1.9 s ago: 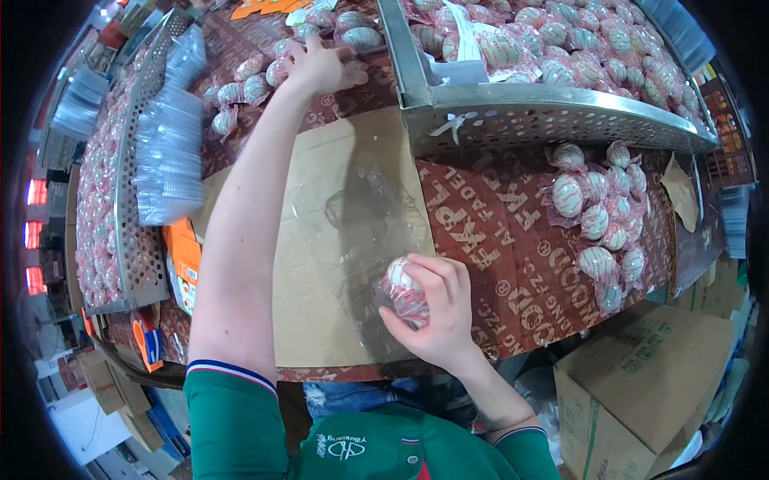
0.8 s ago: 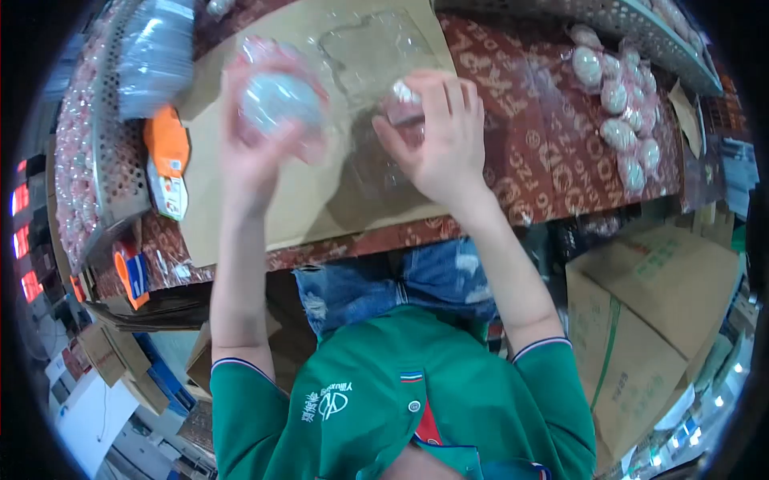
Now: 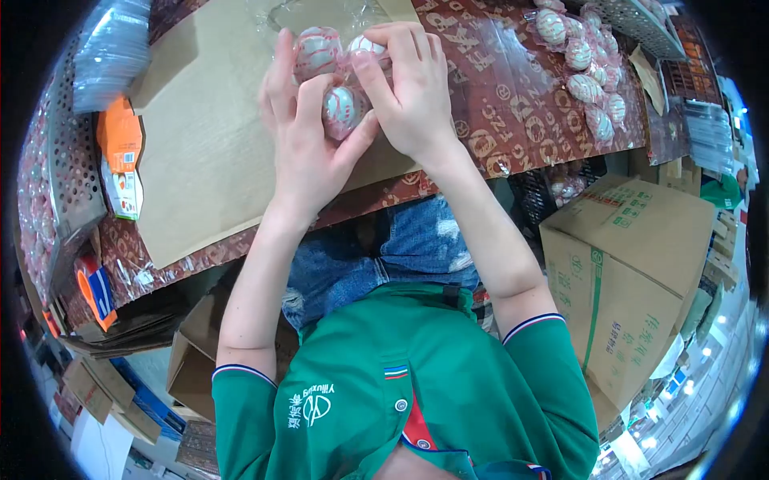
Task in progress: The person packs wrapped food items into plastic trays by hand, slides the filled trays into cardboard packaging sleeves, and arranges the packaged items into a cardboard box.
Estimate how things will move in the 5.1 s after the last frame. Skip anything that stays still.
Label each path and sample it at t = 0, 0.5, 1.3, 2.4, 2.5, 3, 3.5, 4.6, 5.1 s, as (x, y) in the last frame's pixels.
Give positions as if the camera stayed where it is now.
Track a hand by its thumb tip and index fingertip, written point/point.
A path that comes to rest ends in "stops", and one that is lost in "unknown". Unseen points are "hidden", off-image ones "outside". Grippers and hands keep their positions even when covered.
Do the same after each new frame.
clear plastic egg tray: (336, 66) (336, 66) (336, 66) (323, 51) (320, 49) (316, 47) (308, 49) (283, 87) (280, 95)
wrapped egg: (368, 52) (363, 52) (346, 64) hidden hidden hidden hidden (299, 76) (297, 76)
wrapped egg: hidden (373, 99) (363, 110) hidden hidden hidden hidden (323, 117) (320, 115)
wrapped egg: (341, 110) (337, 113) (325, 126) (318, 110) (314, 110) (318, 111) (309, 115) (287, 139) (286, 139)
wrapped egg: (316, 53) (319, 61) (281, 76) (595, 250) (627, 216) hidden hidden hidden hidden
wrapped egg: (550, 26) (550, 26) (550, 26) (550, 26) (550, 26) (550, 26) (515, 84) (262, 104) (254, 100)
left hand: (376, 119)/(339, 82) (351, 128)/(335, 86) (300, 87)/(283, 57) (584, 248)/(590, 248) (604, 222)/(630, 222) (588, 112)/(619, 121) (542, 111)/(543, 73) (251, 122)/(258, 83) (248, 118)/(247, 88)
right hand: (349, 67)/(370, 42) (329, 103)/(367, 41) (317, 136)/(348, 50) (301, 130)/(340, 55) (300, 131)/(337, 56) (306, 128)/(342, 60) (297, 131)/(329, 63) (281, 138)/(300, 65) (280, 138)/(296, 64)

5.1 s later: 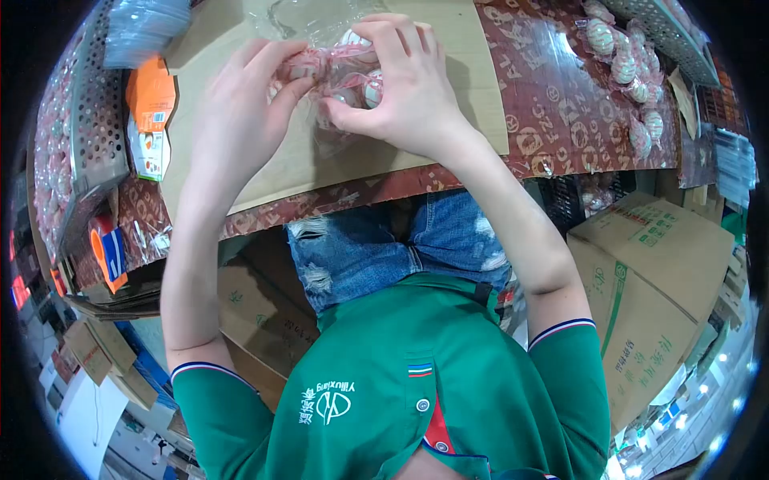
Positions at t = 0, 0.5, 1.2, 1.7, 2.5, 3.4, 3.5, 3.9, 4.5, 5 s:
clear plastic egg tray: (330, 66) (327, 66) (349, 66) (345, 78) (349, 95) (341, 85) (375, 84) (484, 60) stops
wrapped egg: (357, 46) (350, 51) (370, 51) (374, 53) hidden (397, 52) (434, 57) hidden hidden hidden
wrapped egg: (375, 89) (367, 92) (371, 104) (376, 107) hidden (366, 109) (397, 113) (499, 90) stops
wrapped egg: (338, 108) (330, 112) (319, 104) (320, 101) (323, 108) (307, 95) (334, 98) (445, 68) (458, 68) (458, 68)
wrapped egg: (303, 67) (304, 78) (317, 59) (317, 58) hidden (332, 43) (365, 43) hidden hidden hidden
orange and white cardboard sleeve: (150, 118) (150, 118) (150, 118) (150, 118) (150, 118) (150, 118) (150, 118) (150, 118) (153, 121) (371, 183)
left hand: (301, 81)/(302, 50) (311, 148)/(293, 60) (346, 122)/(327, 53) (343, 118)/(292, 51) (318, 132)/(292, 63) (339, 121)/(294, 81) (360, 122)/(312, 81) (204, 127)/(186, 102) (149, 167)/(142, 160) (288, 217)/(293, 162)
right hand: (331, 107)/(357, 33) (324, 111)/(350, 37) (368, 67)/(389, 10) (373, 90)/(346, 19) (325, 119)/(317, 38) (427, 64)/(442, 47) (447, 82)/(441, 74) (537, 76)/(522, 58) (573, 94)/(560, 88) (403, 154)/(374, 102)

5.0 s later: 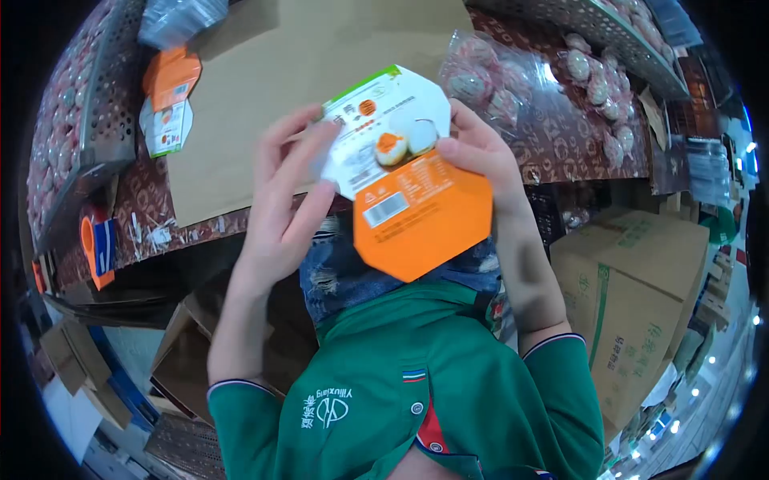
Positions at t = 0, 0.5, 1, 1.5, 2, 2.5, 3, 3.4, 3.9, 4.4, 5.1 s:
clear plastic egg tray: (487, 82) (487, 82) (487, 82) (464, 121) (451, 127) (424, 114) (402, 104) (395, 103) (164, 411) (307, 377) (313, 376)
wrapped egg: hidden (522, 79) (522, 79) (503, 90) (484, 102) hidden hidden hidden hidden hidden hidden
wrapped egg: (503, 109) (503, 109) (493, 122) (482, 136) (471, 150) hidden hidden hidden hidden hidden hidden
orange and white cardboard sleeve: (402, 172) (374, 187) (360, 132) (389, 115) (392, 123) (400, 98) (402, 109) (393, 115) (165, 411) (307, 377) (313, 376)
left hand: (334, 190)/(347, 140) (306, 183)/(370, 133) (341, 81)/(356, 88) (380, 47)/(393, 59) (392, 68)/(397, 83) (363, 116)/(331, 78) (403, 134)/(332, 53) (404, 148)/(357, 101) (172, 409)/(166, 421) (296, 379)/(298, 374) (317, 374)/(304, 373)
right hand: (438, 143)/(410, 105) (427, 187)/(412, 162) (458, 125)/(498, 72) (468, 133)/(481, 79) (471, 113)/(478, 103) (454, 105)/(461, 90) (427, 95)/(443, 48) (441, 87)/(430, 57) (278, 183)/(272, 177) (288, 159)/(285, 158) (280, 179)/(281, 174)

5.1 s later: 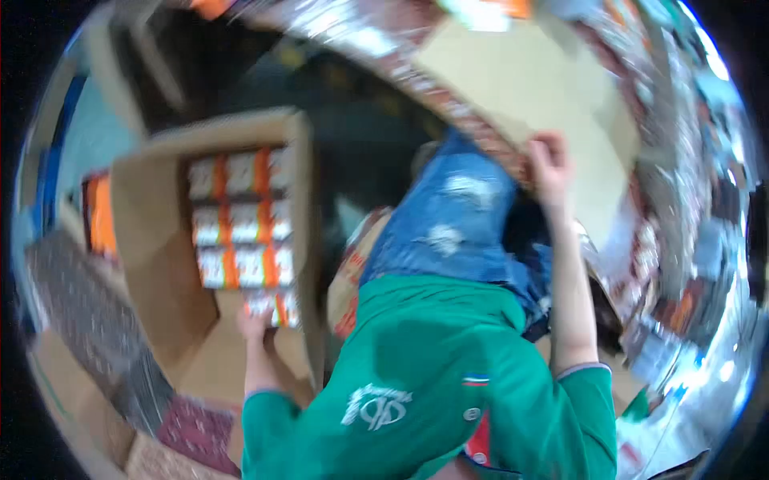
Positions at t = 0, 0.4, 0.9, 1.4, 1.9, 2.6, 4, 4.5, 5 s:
clear plastic egg tray: (261, 308) (237, 270) hidden hidden hidden hidden hidden hidden hidden
orange and white cardboard sleeve: (261, 308) (237, 270) hidden hidden hidden hidden hidden hidden hidden
wrapped egg: hidden hidden (636, 68) (636, 68) (636, 68) (627, 65) (618, 133) stops
wrapped egg: hidden hidden hidden (654, 67) (654, 67) (653, 72) (626, 149) stops
wrapped egg: hidden hidden hidden hidden hidden hidden (662, 75) (644, 64) (639, 60)
left hand: (270, 309)/(255, 299) (221, 264)/(216, 261) (573, 108)/(584, 109) (597, 137)/(605, 132) (631, 85)/(635, 83) (657, 82)/(657, 68) (660, 88)/(658, 82) (644, 74)/(650, 65) (639, 69)/(648, 56)
right hand: (535, 143)/(535, 141) (576, 174)/(579, 168) (603, 188)/(601, 185) (596, 185)/(595, 182) (612, 97)/(611, 96) (614, 101)/(615, 101) (600, 100)/(602, 99) stops

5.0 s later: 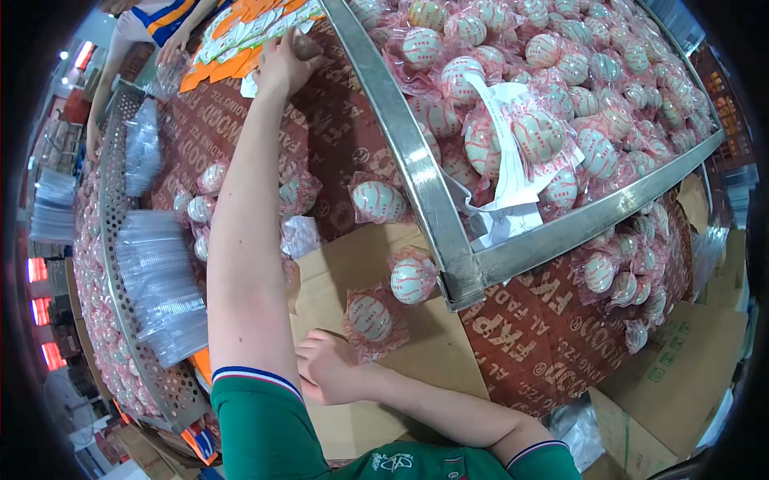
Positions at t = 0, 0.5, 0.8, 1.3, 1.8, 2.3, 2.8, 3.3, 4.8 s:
wrapped egg: (379, 200) (381, 203) (389, 250) stops
wrapped egg: (294, 192) (294, 192) (294, 192) (294, 192) (352, 193) (350, 187) stops
wrapped egg: (305, 48) (347, 174) (339, 252) (347, 265) stops
wrapped egg: (266, 280) (266, 280) (266, 280) (266, 280) (297, 327) (290, 360) stops
wrapped egg: (224, 225) (224, 225) (224, 225) (224, 225) (305, 296) (316, 333) stops
wrapped egg: (214, 178) (214, 178) (214, 178) (215, 176) (274, 259) (301, 285) stops
wrapped egg: (238, 201) (238, 201) (238, 201) (238, 201) (286, 219) (310, 218) stops
wrapped egg: (201, 209) (201, 209) (201, 209) (216, 246) (239, 290) (268, 337) stops
wrapped egg: (203, 246) (203, 246) (203, 246) (203, 246) (216, 289) stops
wrapped egg: (183, 202) (183, 202) (183, 202) (183, 202) (183, 202) (211, 197) (248, 192) (278, 257) (278, 257)
left hand: (318, 59)/(293, 28) (368, 191)/(361, 158) (353, 289)/(341, 252) (215, 183)/(193, 165) (295, 277)/(279, 244) (199, 198)/(201, 185) (267, 192)/(255, 178) (238, 339)/(210, 314) (195, 450)/(183, 454)
right hand: (298, 381)/(297, 375) (296, 374)/(299, 372) (297, 374)/(296, 370) (293, 371)/(296, 368) (293, 377)/(297, 373) (301, 398)/(309, 394) (300, 396)/(302, 391) (296, 396)/(298, 391) (296, 383)/(307, 381)

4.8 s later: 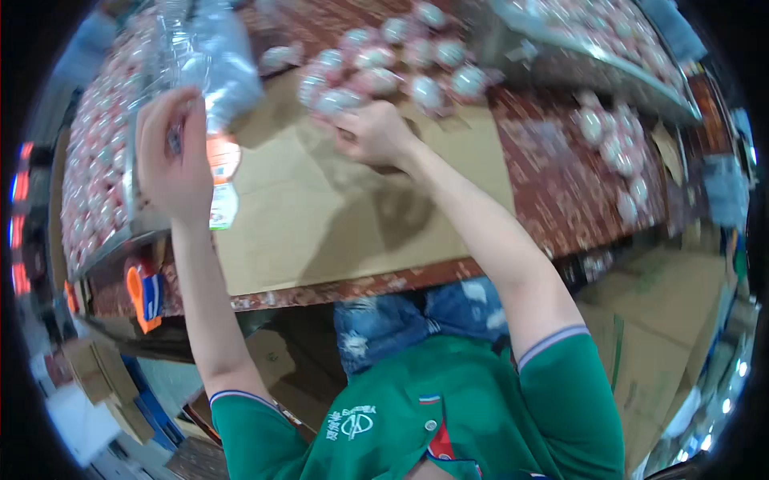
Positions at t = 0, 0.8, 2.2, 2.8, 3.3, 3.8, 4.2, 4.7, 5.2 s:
clear plastic egg tray: (180, 66) (421, 181) (397, 194) (393, 195) (399, 196) (399, 200) (398, 197) stops
wrapped egg: (590, 126) (590, 126) (550, 167) (540, 158) (522, 132) (517, 129) (515, 126) (490, 150) (492, 171)
wrapped egg: (587, 99) (587, 99) (550, 108) stops
wrapped egg: hidden (627, 148) (578, 140) (565, 133) (554, 131) (553, 136) (552, 140) (537, 157) (537, 157)
wrapped egg: (612, 152) (612, 152) hidden (581, 183) (571, 190) (558, 199) (565, 213) stops
left hand: (207, 105)/(194, 94) (442, 225)/(436, 189) (399, 226)/(393, 199) (399, 229)/(392, 202) (403, 226)/(395, 199) (401, 229)/(393, 202) (400, 227)/(393, 200) stops
right hand: (334, 131)/(346, 132) (450, 176)/(447, 168) (549, 198)/(569, 168) (566, 175)/(568, 154) (527, 164)/(538, 149) (535, 176)/(538, 150) (518, 130)/(539, 121) (479, 158)/(504, 135) (480, 186)/(481, 173)

